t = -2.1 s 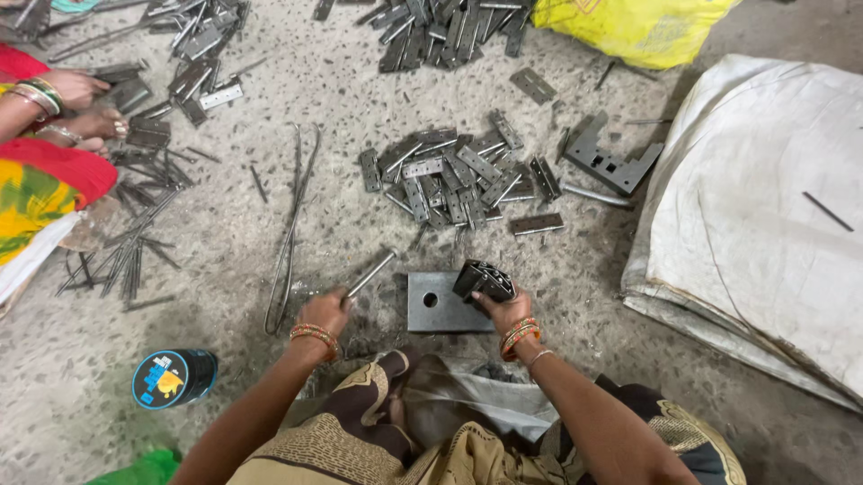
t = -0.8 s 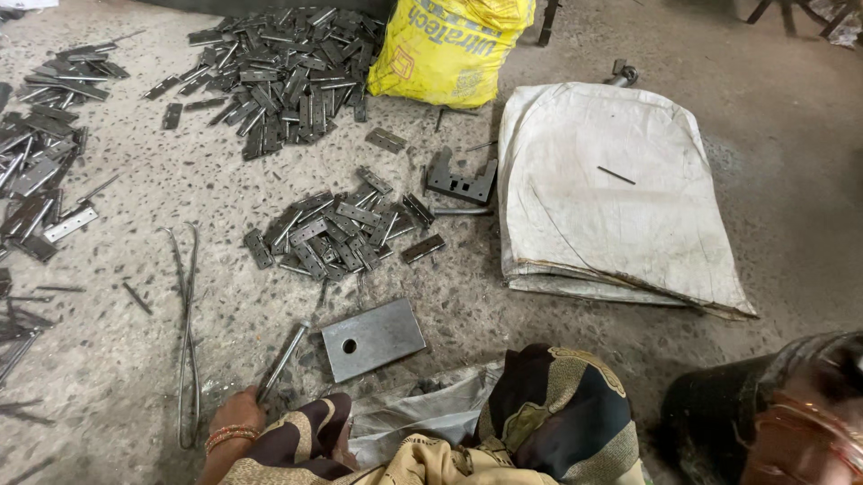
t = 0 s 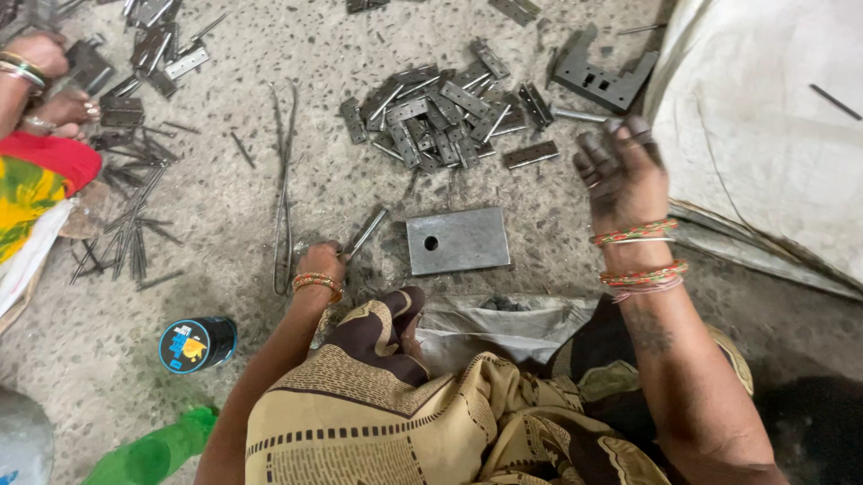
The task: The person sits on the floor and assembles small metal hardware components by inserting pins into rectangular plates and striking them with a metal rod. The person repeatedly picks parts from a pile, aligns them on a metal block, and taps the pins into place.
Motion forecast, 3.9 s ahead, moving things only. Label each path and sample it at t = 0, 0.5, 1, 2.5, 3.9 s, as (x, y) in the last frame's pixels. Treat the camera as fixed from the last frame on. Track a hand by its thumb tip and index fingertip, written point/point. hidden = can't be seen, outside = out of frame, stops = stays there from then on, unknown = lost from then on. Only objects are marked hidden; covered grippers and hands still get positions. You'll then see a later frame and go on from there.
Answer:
long steel bolt rod: (364, 234) hidden hidden (353, 253) (353, 253)
stack of steel hinges: hidden hidden (391, 162) (486, 229) (504, 219)
left hand: (344, 260)/(336, 257) (399, 199)/(383, 196) (410, 182)/(372, 168) (481, 250)/(471, 241) (488, 232)/(495, 228)
right hand: (624, 134)/(629, 118) (561, 193)/(560, 186) (545, 201)/(543, 194) (492, 223)/(494, 218) (512, 205)/(504, 200)

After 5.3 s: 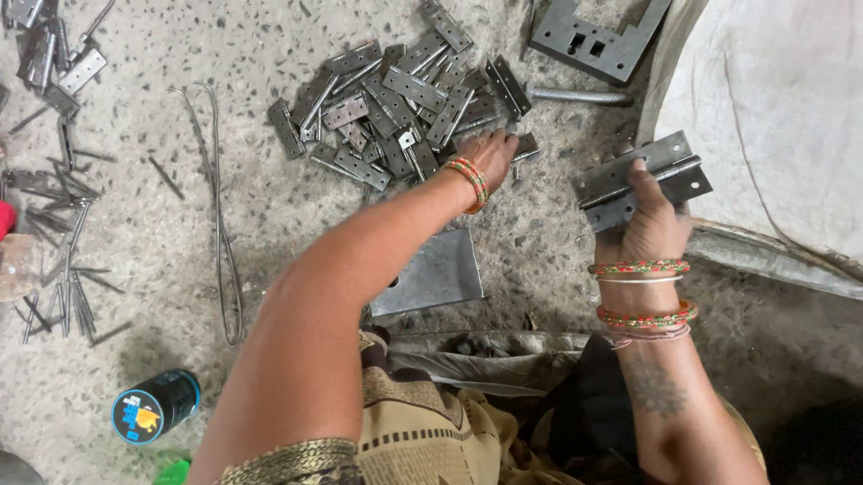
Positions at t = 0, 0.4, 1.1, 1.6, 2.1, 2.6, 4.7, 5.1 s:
stack of steel hinges: (642, 181) (619, 188) (608, 181) (604, 188) (596, 186) (598, 169) (593, 151) (570, 191)
dark steel hinge: (515, 148) (507, 158) (429, 173) (426, 263) (444, 224) (444, 249) (433, 197) (415, 230)
left hand: (500, 155)/(507, 146) (501, 155)/(503, 147) (416, 200)/(416, 172) (402, 280)/(415, 250) (430, 240)/(429, 213) (450, 252)/(445, 230) (439, 195)/(433, 204) (417, 227)/(422, 237)
right hand: (637, 165)/(651, 155) (613, 174)/(629, 161) (602, 168)/(618, 156) (593, 176)/(613, 165) (588, 170)/(605, 157) (591, 154)/(601, 152) (590, 101)/(591, 104) (561, 174)/(573, 163)

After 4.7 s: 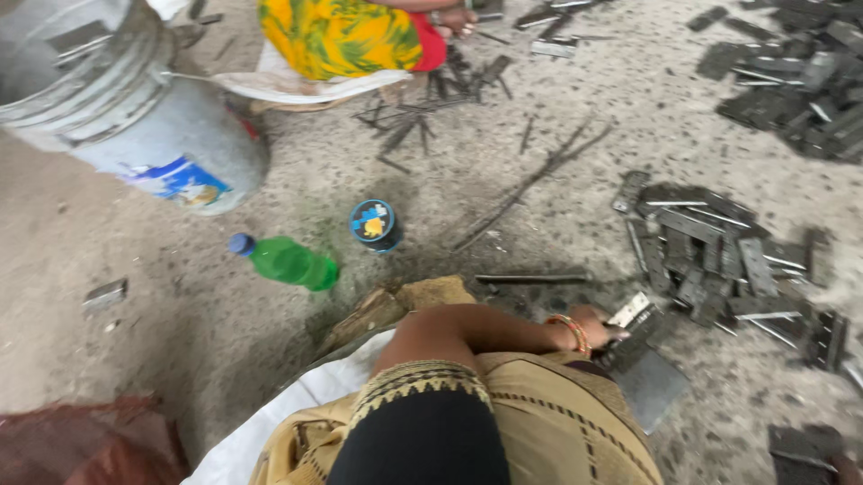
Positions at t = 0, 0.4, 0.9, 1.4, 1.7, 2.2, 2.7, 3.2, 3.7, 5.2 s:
stack of steel hinges: (809, 455) (765, 456) (739, 436) (734, 422) (792, 458) outside outside outside (808, 471) (784, 457)
dark steel hinge: (634, 327) (595, 329) (709, 408) (727, 414) hidden hidden hidden hidden hidden hidden
steel hinge: hidden hidden hidden hidden hidden hidden hidden (611, 263) (596, 281) (584, 325)
steel hinge: (654, 261) (654, 261) (654, 261) (654, 261) (654, 261) (654, 261) (640, 270) (617, 262) (597, 254) (597, 254)
left hand: (636, 331)/(615, 330) (593, 329)/(585, 338) (688, 400)/(667, 400) (708, 425)/(662, 403) (648, 375)/(621, 363) (579, 282)/(601, 260) (592, 250)/(633, 249) (585, 268)/(592, 250) (596, 284)/(590, 273) (562, 338)/(573, 312)
right hand: (860, 424)/(852, 425) (777, 438)/(793, 443) (815, 443)/(742, 391) (749, 408)/(741, 394) (835, 453)/(832, 447) outside outside outside (850, 470)/(844, 455) (821, 450)/(821, 437)

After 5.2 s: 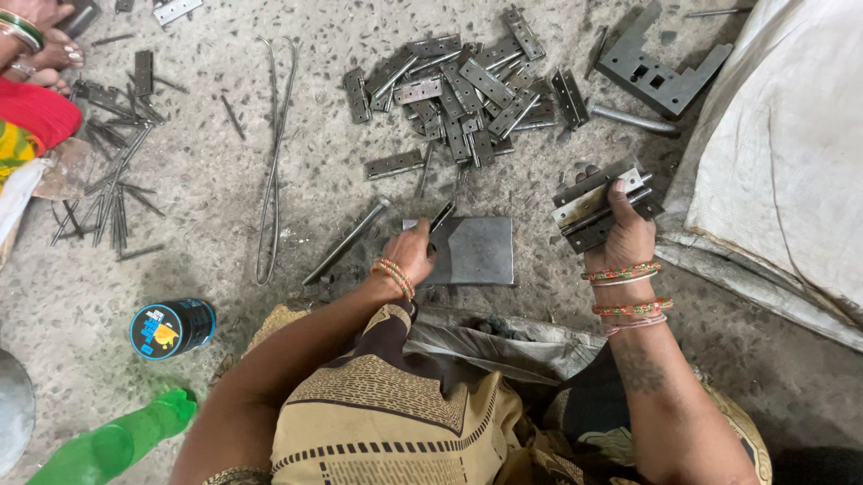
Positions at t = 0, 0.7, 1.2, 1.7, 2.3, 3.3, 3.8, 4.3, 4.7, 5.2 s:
stack of steel hinges: (605, 206) (602, 207) (601, 208) (588, 207) (559, 215) (632, 202) (619, 205) (634, 196) stops
steel hinge: (438, 224) (445, 238) (430, 224) (428, 231) (565, 225) hidden hidden hidden hidden hidden
steel hinge: (395, 164) (395, 164) (395, 164) (395, 164) (395, 164) (398, 164) (400, 168) (430, 134) (452, 213) (450, 149)
left hand: (432, 248)/(422, 221) (436, 241)/(427, 235) (431, 233)/(424, 233) (423, 237)/(422, 242) (550, 242)/(546, 233) (385, 188)/(379, 164) (378, 172)/(380, 154) (417, 154)/(411, 146) (444, 246)/(439, 225) (455, 177)/(442, 168)
right hand: (619, 182)/(614, 172) (616, 184)/(610, 176) (614, 184)/(609, 174) (592, 188)/(592, 179) (618, 186)/(561, 181) (651, 178)/(637, 167) (632, 181)/(624, 171) (644, 173)/(642, 173) stops

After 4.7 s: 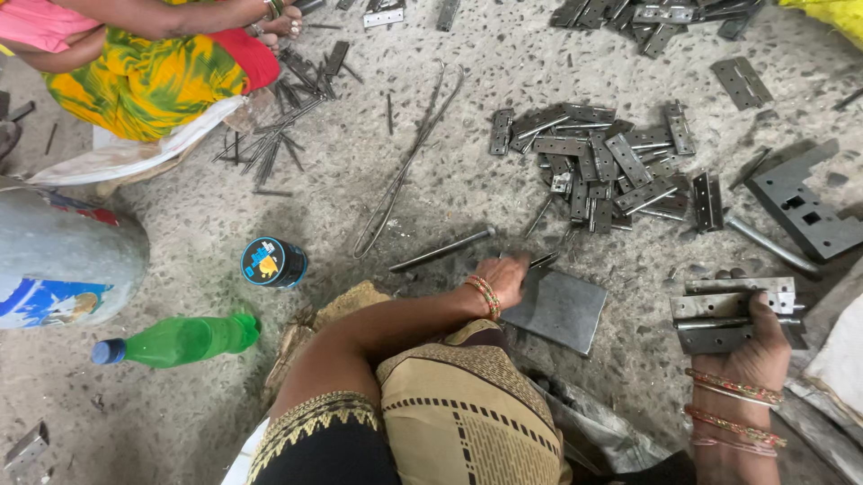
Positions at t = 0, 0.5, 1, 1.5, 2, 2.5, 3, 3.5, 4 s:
stack of steel hinges: (736, 315) (733, 316) (722, 304) (678, 303) (661, 304) (606, 313) (605, 324) (594, 312) (588, 300)
steel hinge: (537, 263) (562, 205) (541, 256) (649, 263) (638, 288) (586, 295) (592, 298) (566, 301) (571, 290)
left hand: (516, 290)/(518, 269) (556, 231)/(545, 219) (523, 278)/(524, 269) (617, 284)/(613, 269) (625, 306)/(594, 289) (576, 299)/(555, 297) (565, 311)/(556, 295) (563, 287)/(557, 288) (562, 280)/(557, 287)
right hand: (762, 295)/(761, 294) (757, 296)/(759, 293) (743, 289)/(730, 284) (708, 280)/(687, 275) (675, 275)/(664, 273) (614, 284)/(618, 283) (615, 302)/(612, 298) (611, 299)/(609, 295) (624, 295)/(621, 288)

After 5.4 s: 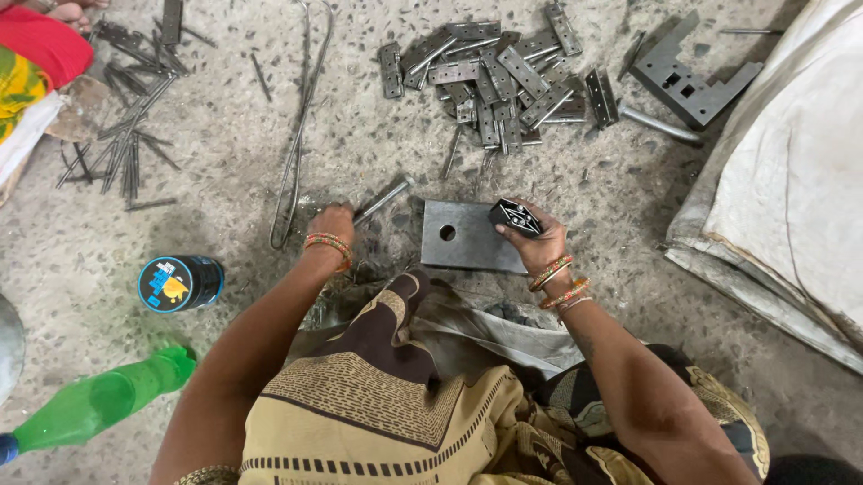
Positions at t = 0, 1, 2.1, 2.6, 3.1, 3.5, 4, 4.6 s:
long steel bolt rod: (378, 205) (485, 212) (523, 156) (518, 197) (457, 198) (367, 181) (368, 195) (368, 195)
stack of steel hinges: (516, 218) (503, 220) (506, 218) (508, 219) (501, 217) (491, 215) (495, 213) (470, 207)
left hand: (347, 217)/(348, 212) (448, 236)/(455, 208) (466, 218)/(466, 184) (463, 233)/(474, 201) (429, 219)/(435, 202) (341, 202)/(343, 190) (393, 236)/(399, 214) (396, 239)/(408, 219)
right hand: (499, 229)/(508, 203) (483, 229)/(491, 205) (487, 231)/(500, 206) (487, 231)/(499, 208) (486, 228)/(502, 203) (477, 226)/(496, 201) (482, 211)/(494, 195) (462, 217)/(483, 195)

